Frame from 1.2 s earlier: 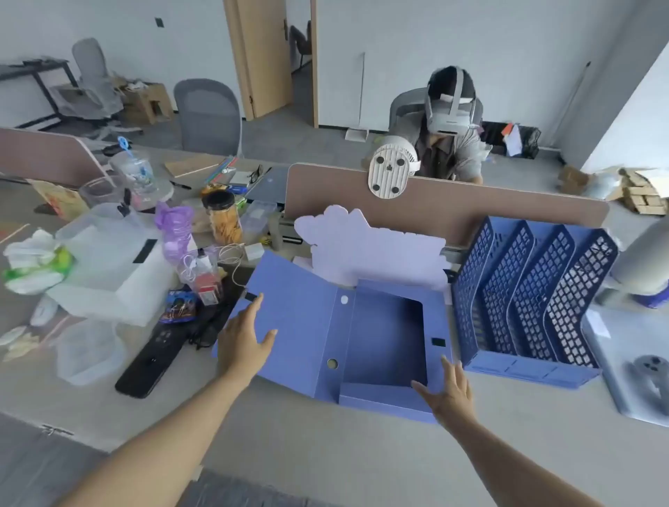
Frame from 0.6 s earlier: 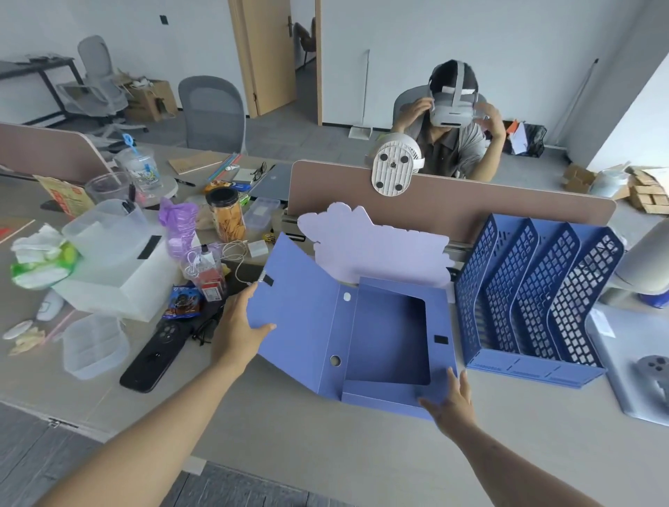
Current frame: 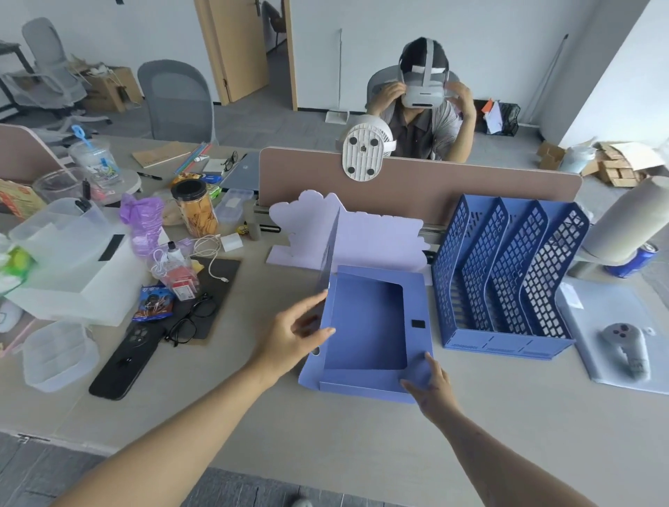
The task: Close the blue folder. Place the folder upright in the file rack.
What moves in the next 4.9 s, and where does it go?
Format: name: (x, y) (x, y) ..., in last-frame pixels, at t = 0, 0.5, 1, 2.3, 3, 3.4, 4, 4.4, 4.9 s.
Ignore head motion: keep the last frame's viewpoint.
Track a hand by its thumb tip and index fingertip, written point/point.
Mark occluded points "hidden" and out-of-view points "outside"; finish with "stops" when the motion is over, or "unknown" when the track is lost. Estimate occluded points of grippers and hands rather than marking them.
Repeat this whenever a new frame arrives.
blue box folder: (366, 326) (384, 322) (381, 321) (384, 331) (376, 324) (402, 280) (566, 283) (550, 255) (532, 232)
left hand: (329, 331)/(325, 293) (404, 351)/(387, 299) (361, 337)/(322, 302) (369, 347)/(342, 293) (361, 348)/(329, 295) (377, 309)/(355, 240) (551, 263)/(514, 222) (553, 227)/(520, 202) (537, 219)/(507, 205)
right hand: (403, 381)/(428, 352) (431, 319)/(435, 308) (413, 332)/(428, 307) (434, 345)/(427, 318) (414, 335)/(424, 318) (461, 279)/(478, 279) (600, 306)/(658, 289) (553, 289)/(601, 278) (513, 277)/(556, 268)

